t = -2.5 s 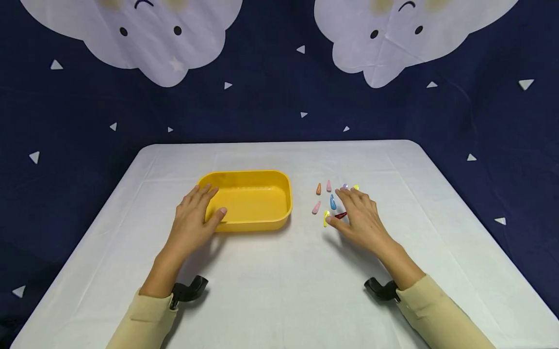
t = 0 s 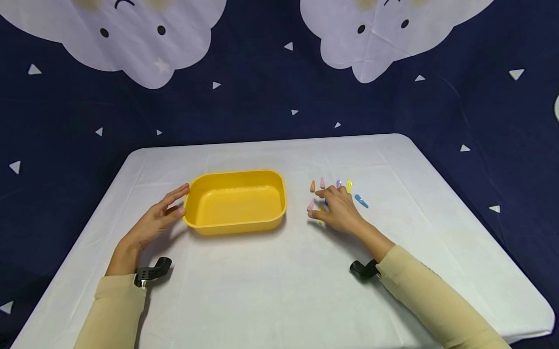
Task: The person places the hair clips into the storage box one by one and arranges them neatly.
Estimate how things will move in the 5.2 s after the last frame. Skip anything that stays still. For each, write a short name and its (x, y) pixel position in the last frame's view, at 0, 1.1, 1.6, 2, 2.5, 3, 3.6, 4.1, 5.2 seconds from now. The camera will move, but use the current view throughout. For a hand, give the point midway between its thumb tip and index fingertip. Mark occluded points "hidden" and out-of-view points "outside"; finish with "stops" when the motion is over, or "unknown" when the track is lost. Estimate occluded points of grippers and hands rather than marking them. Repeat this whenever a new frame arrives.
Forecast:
yellow plastic storage box: (235, 202) (241, 200) (242, 201) (242, 201) (249, 201) (258, 201) (263, 201) stops
pink hair clip: (310, 206) (310, 206) (311, 204) (311, 203) (319, 194) (320, 185) (297, 181) (271, 180) (244, 184)
left hand: (188, 200) (193, 201) (195, 201) (195, 201) (203, 201) (210, 200) (217, 200) (217, 200) unknown
right hand: (313, 203) (310, 205) (310, 205) (311, 204) (320, 196) (320, 186) (298, 182) (271, 180) (244, 185)

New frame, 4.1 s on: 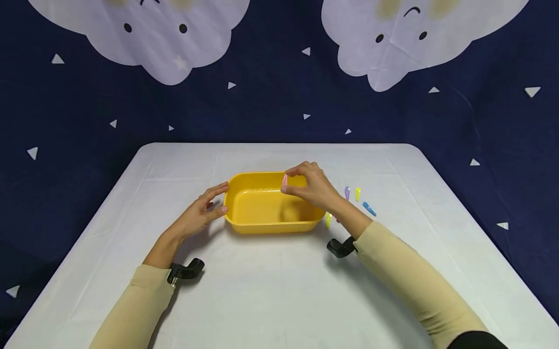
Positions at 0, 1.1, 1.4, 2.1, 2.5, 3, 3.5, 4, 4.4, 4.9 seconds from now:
pink hair clip: (285, 182) (258, 185) (253, 187) (242, 196) (240, 202) (239, 204) stops
right hand: (284, 182) (256, 185) (252, 186) (241, 195) (239, 203) (238, 205) stops

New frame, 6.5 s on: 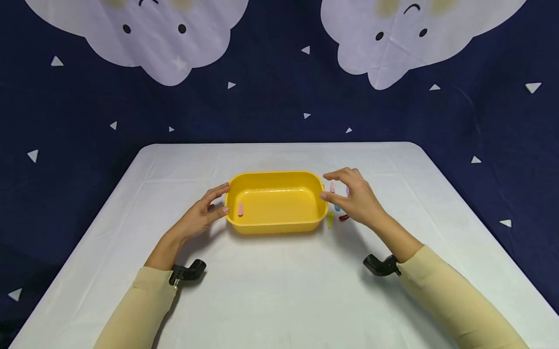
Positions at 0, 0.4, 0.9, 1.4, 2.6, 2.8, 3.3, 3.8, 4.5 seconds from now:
blue hair clip: (337, 207) (337, 207) (337, 207) (337, 207) (338, 203) (338, 203) (338, 202) (340, 196) (339, 183)
right hand: (323, 187) (342, 196) (341, 200) (338, 201) (336, 203) (336, 203) (336, 203) (338, 196) (338, 183)

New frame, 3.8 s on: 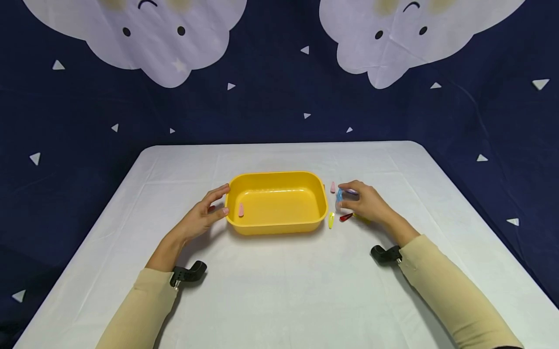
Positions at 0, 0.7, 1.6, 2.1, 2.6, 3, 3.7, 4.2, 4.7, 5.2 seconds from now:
blue hair clip: (340, 196) (339, 183) (299, 180) (280, 182) (263, 186) (253, 192) (250, 196) (248, 199) (248, 204) (248, 207)
right hand: (339, 196) (339, 183) (298, 180) (279, 182) (262, 186) (252, 192) (249, 196) (247, 200) (246, 205) (246, 207)

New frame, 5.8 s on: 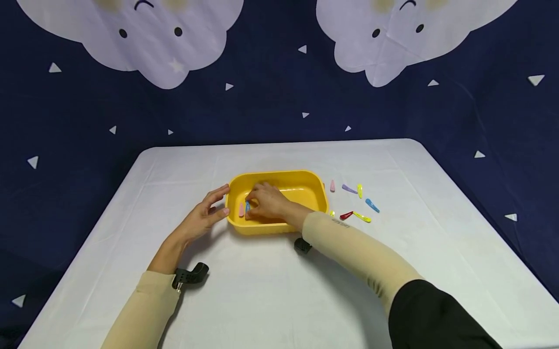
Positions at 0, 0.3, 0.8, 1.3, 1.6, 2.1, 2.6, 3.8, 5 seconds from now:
right hand: (245, 208) (245, 209) (245, 210) (244, 210) (244, 208) (244, 202) (258, 193) (331, 188) (354, 219)

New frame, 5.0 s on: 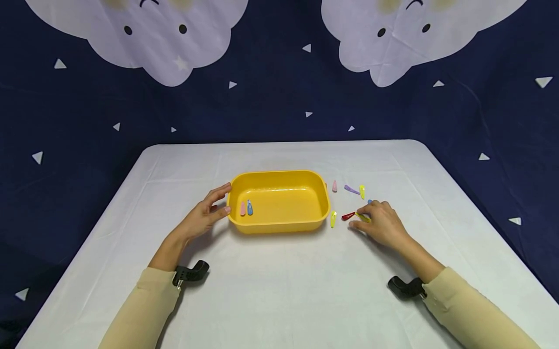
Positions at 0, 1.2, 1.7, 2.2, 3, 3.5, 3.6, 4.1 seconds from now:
red hair clip: (348, 216) (348, 216) (348, 214) (349, 206) (348, 188) (325, 183) (321, 182) (299, 181)
right hand: (356, 219) (350, 218) (349, 216) (350, 207) (347, 189) (325, 184) (321, 183) (298, 181)

